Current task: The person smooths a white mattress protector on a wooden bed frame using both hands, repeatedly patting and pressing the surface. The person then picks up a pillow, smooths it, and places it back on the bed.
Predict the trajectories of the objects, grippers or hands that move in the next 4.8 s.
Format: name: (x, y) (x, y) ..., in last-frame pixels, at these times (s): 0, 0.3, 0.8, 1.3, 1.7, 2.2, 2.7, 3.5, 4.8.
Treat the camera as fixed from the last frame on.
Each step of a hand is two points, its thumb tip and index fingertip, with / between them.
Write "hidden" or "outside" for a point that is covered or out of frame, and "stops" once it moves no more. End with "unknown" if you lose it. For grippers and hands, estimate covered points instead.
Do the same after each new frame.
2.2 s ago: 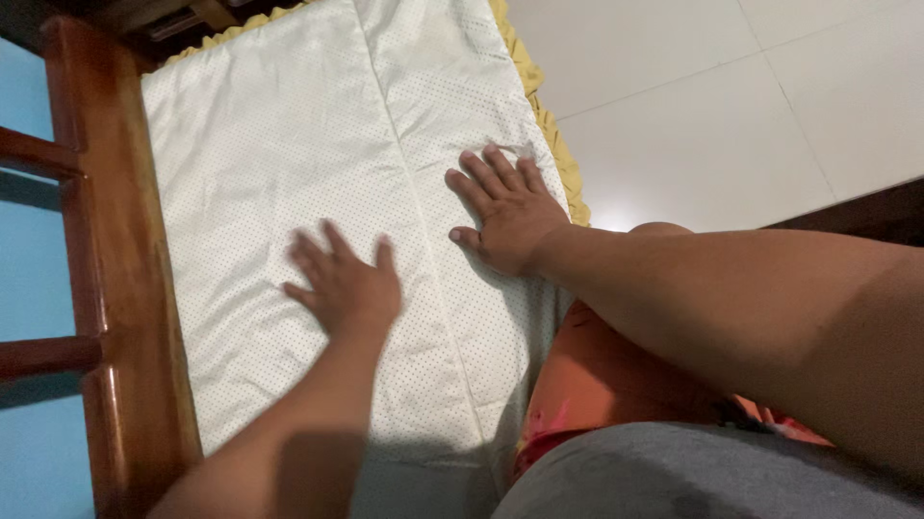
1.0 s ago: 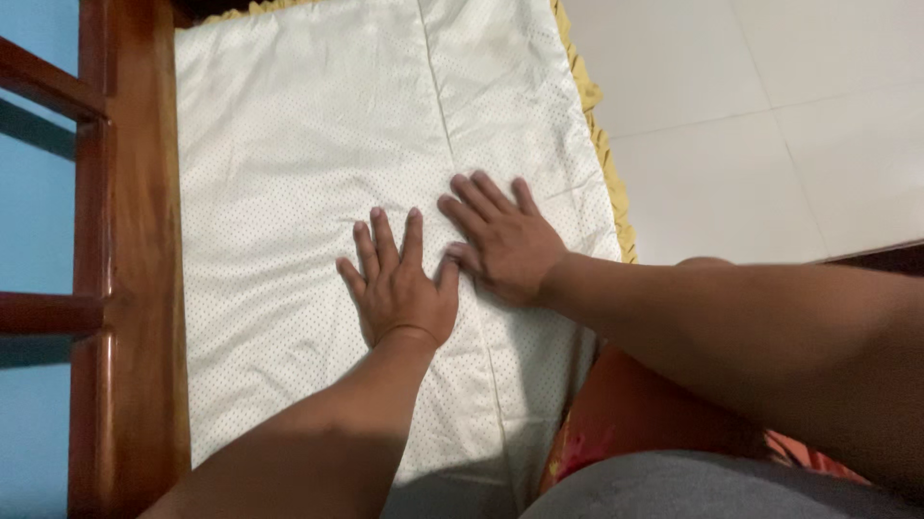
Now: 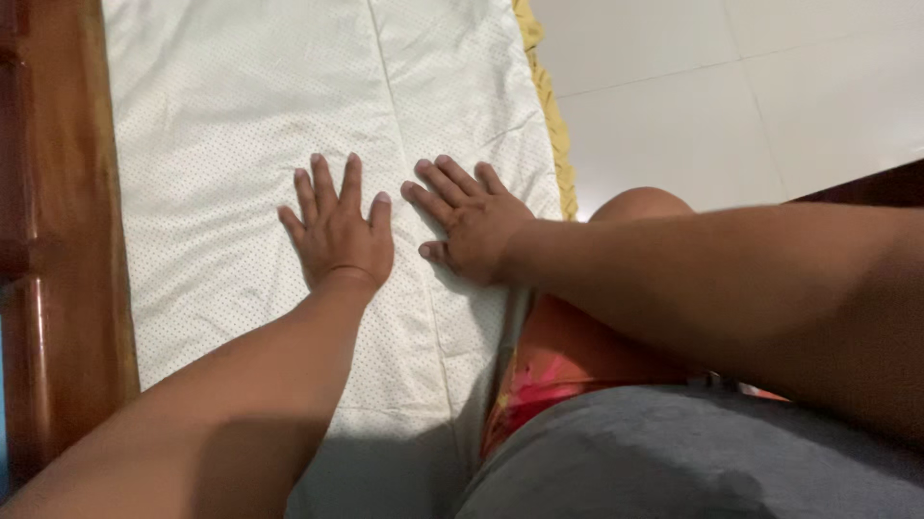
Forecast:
left hand: (385, 198)/(352, 158) (384, 225)/(353, 180) (315, 274)/(227, 256) (341, 281)/(248, 259) (338, 278)/(245, 257) (333, 276)/(239, 252) (337, 269)/(245, 247) (412, 263)/(347, 204) (418, 267)/(354, 228)
right hand: (421, 249)/(406, 184) (425, 248)/(410, 181) (388, 227)/(395, 152) (351, 244)/(348, 165) (386, 233)/(383, 174) (410, 283)/(387, 229) (473, 186)/(494, 130) (398, 272)/(378, 192) (439, 241)/(426, 174)

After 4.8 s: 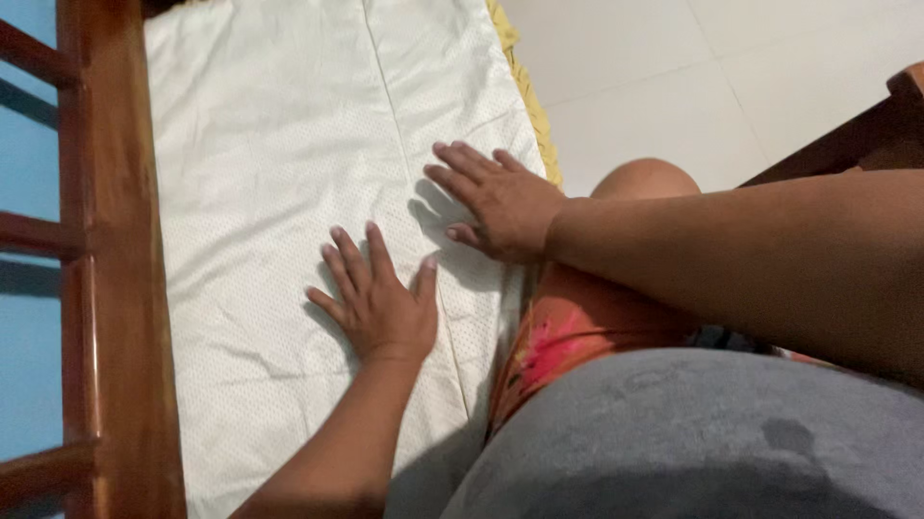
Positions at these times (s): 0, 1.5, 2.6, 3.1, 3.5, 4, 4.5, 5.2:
left hand: (432, 260)/(365, 227) (455, 206)/(384, 179) (256, 269)/(182, 296) (348, 250)/(271, 220) (347, 249)/(270, 221) (353, 252)/(253, 223) (344, 229)/(259, 204) (263, 273)/(198, 273)
right hand: (451, 231)/(431, 166) (468, 197)/(483, 129) (435, 202)/(425, 148) (440, 227)/(432, 174) (420, 255)/(403, 195) (414, 224)/(406, 165) (444, 219)/(440, 150) (492, 235)/(482, 172)

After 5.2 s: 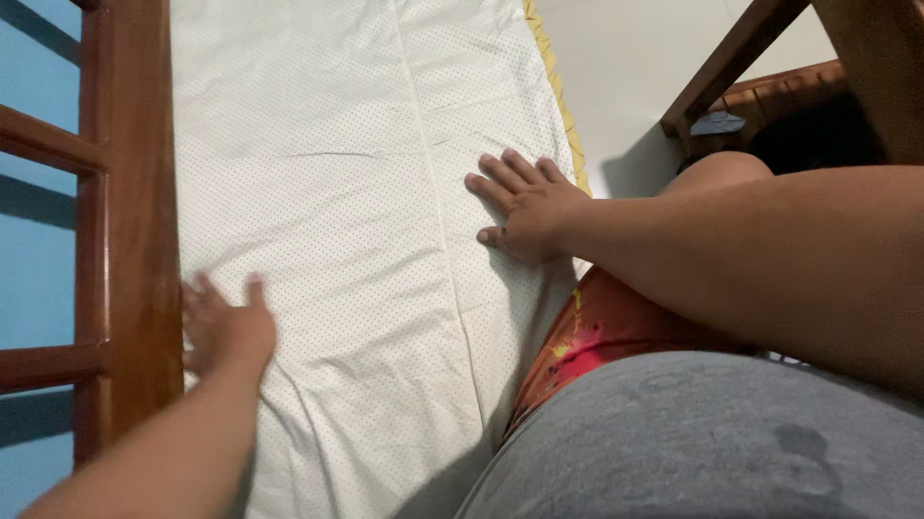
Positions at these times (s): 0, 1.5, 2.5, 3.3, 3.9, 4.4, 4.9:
left hand: (255, 275)/(191, 275) (438, 206)/(368, 180) (435, 206)/(364, 184) (221, 315)/(165, 345) (409, 255)/(345, 224) stops
right hand: (479, 235)/(469, 177) (508, 179)/(508, 125) (452, 187)/(458, 133) (432, 236)/(428, 182) (401, 230)/(399, 172) (413, 229)/(410, 172) (415, 253)/(408, 200)

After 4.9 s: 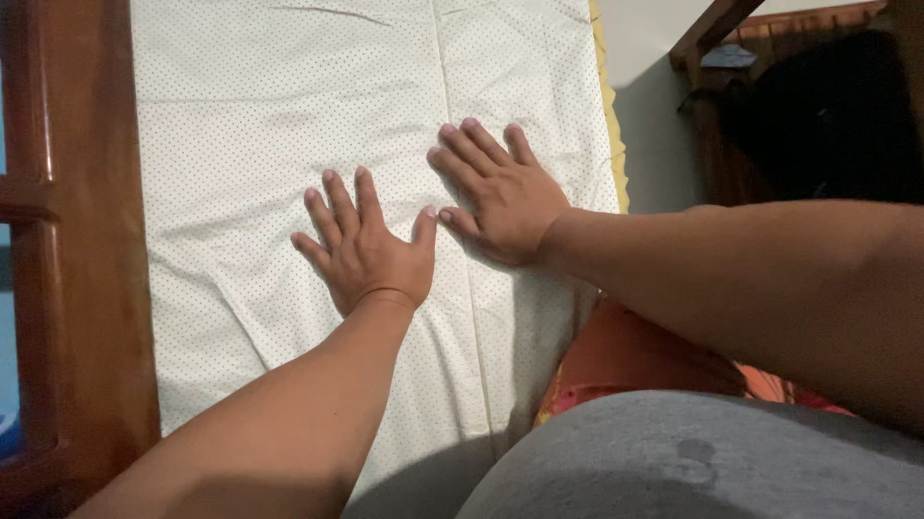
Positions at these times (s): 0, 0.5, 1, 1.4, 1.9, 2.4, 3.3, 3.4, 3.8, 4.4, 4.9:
left hand: (430, 213)/(354, 169) (398, 201)/(352, 163) (309, 318)/(270, 278) (249, 350)/(160, 347) (297, 322)/(204, 298) (369, 249)/(279, 199) (363, 267)/(259, 226) (361, 265)/(257, 224) (363, 258)/(263, 216) (363, 255)/(257, 212) (361, 255)/(254, 209)
right hand: (435, 212)/(431, 147) (416, 233)/(421, 161) (434, 238)/(430, 170) (441, 238)/(436, 171) (439, 242)/(435, 175) (393, 259)/(376, 178) (465, 142)/(481, 83) (497, 103)/(531, 46) (420, 235)/(419, 160) (412, 221)/(413, 144) (406, 228)/(402, 151)

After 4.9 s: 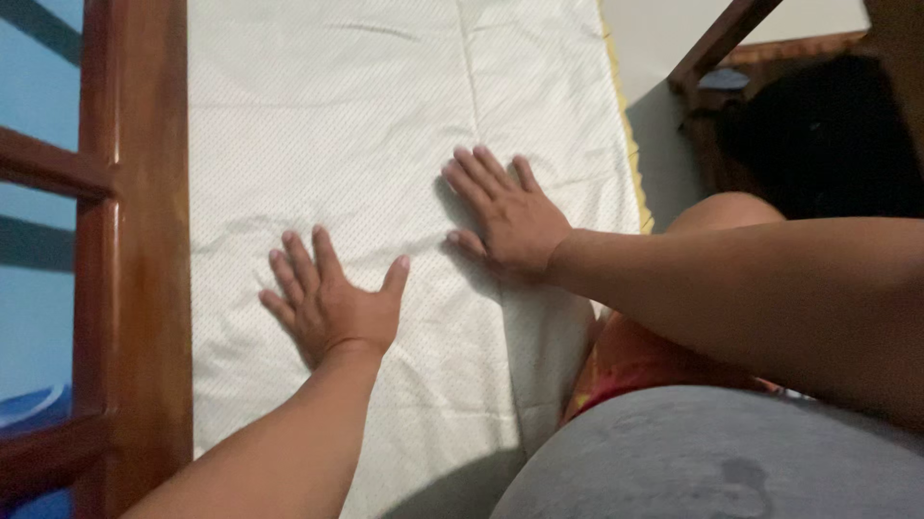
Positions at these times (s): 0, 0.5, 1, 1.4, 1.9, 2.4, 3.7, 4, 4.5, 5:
left hand: (406, 266)/(312, 229) (406, 272)/(315, 238) (405, 275)/(316, 239) (407, 275)/(316, 240) (406, 273)/(317, 239) (405, 274)/(316, 241) (404, 275)/(316, 239) (399, 272)/(313, 236) (414, 293)/(344, 248) (558, 327)/(482, 256)
right hand: (447, 239)/(442, 171) (479, 198)/(486, 144) (461, 248)/(460, 187) (477, 247)/(475, 181) (493, 221)/(501, 161) (495, 224)/(498, 154) (477, 234)/(475, 168) (471, 262)/(468, 190) (540, 302)/(514, 239) (505, 277)/(495, 205)

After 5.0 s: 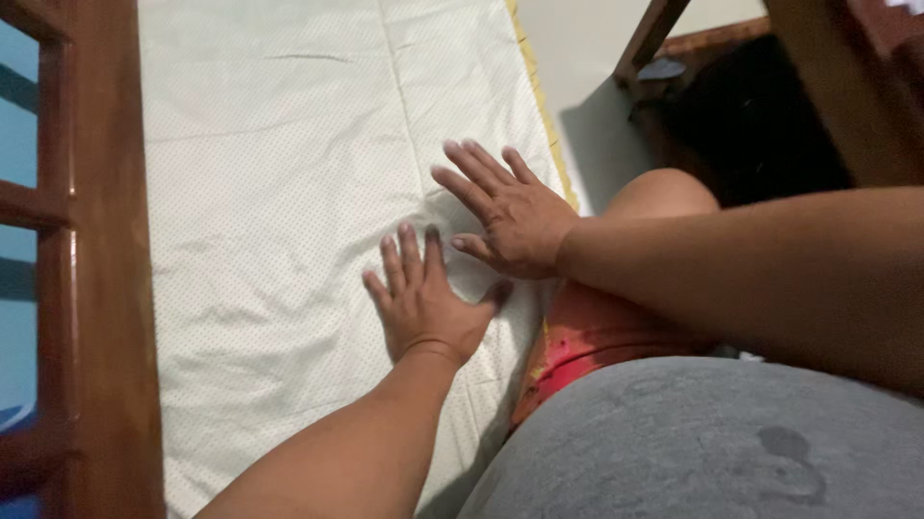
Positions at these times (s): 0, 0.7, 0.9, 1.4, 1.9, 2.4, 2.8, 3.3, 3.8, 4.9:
left hand: (508, 290)/(428, 223) (490, 291)/(416, 217) (466, 310)/(392, 244) (480, 375)/(427, 327) (524, 452)/(440, 392) outside outside outside outside outside
right hand: (452, 243)/(437, 168) (460, 252)/(441, 182) (473, 265)/(448, 196) (472, 306)/(459, 237) (466, 390)/(448, 307) outside outside unknown

